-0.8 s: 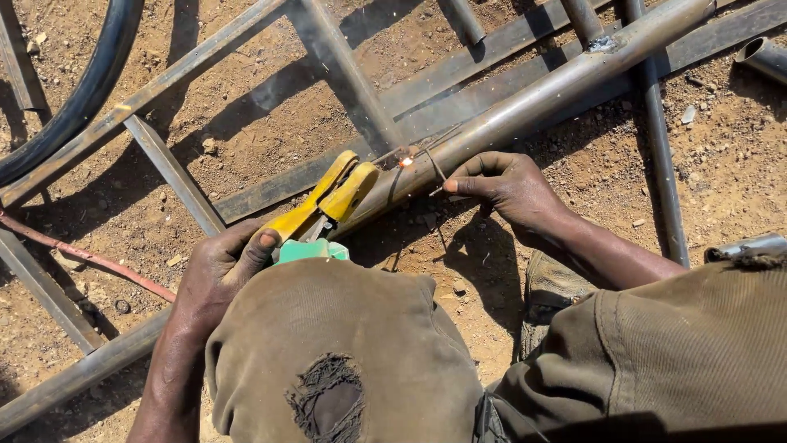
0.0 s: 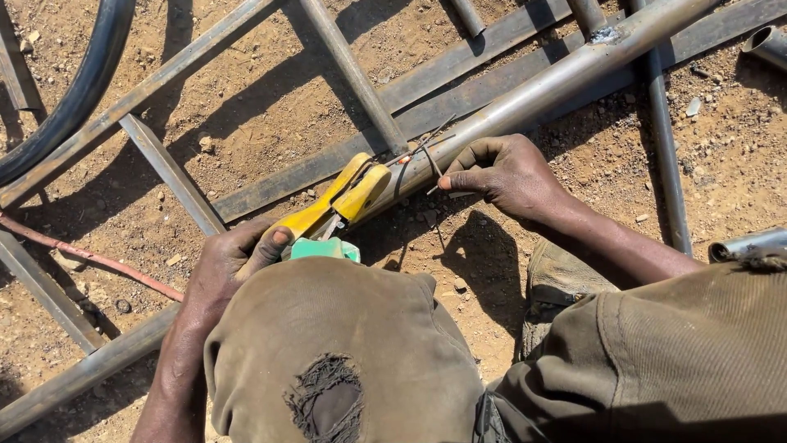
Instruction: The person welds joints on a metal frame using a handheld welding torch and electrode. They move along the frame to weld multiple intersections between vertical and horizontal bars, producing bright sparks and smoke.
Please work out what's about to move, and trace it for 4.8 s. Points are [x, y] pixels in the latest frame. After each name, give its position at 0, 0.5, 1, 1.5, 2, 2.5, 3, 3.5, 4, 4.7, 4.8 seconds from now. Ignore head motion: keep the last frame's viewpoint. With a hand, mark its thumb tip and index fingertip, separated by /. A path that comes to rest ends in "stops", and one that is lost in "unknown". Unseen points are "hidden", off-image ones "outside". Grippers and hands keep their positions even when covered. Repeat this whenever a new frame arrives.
yellow and green electrode holder: [327, 221] [328, 218] [337, 221] [335, 218] [346, 216] [348, 218] [341, 218] [343, 220] [344, 220] [345, 244] [345, 246]
left hand: [283, 228]/[291, 233] [285, 224]/[289, 251] [298, 232]/[308, 242] [298, 234]/[302, 229] [311, 230]/[312, 230] [312, 230]/[310, 231] [306, 235]/[310, 238] [305, 237]/[310, 239] [310, 235]/[312, 239] [326, 264]/[303, 250] [327, 266]/[299, 248]

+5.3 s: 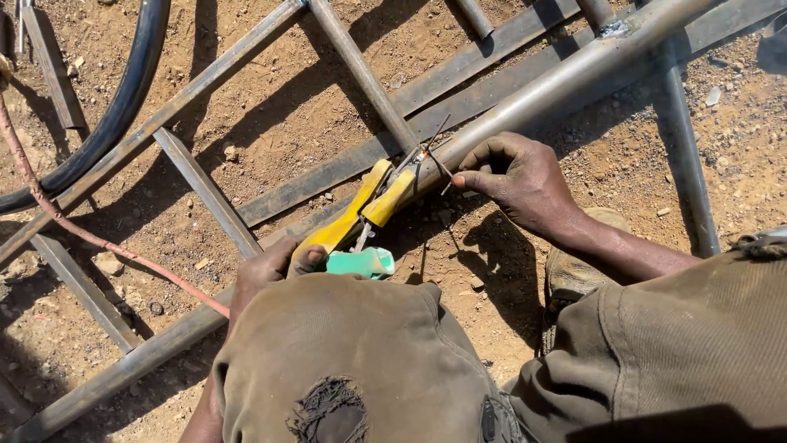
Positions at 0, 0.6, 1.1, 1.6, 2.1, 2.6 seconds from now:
yellow and green electrode holder: [358, 225] [366, 228] [325, 208] [87, 235] outside outside
thin bent metal rod: [441, 166] [447, 172] [536, 12] [315, 155] [49, 327] outside
left hand: [326, 248]/[325, 244] [333, 251]/[331, 252] [285, 229]/[296, 243] outside/[99, 302] outside outside
right hand: [457, 182]/[465, 169] [455, 181]/[466, 160] [522, 42]/[553, 23] unknown

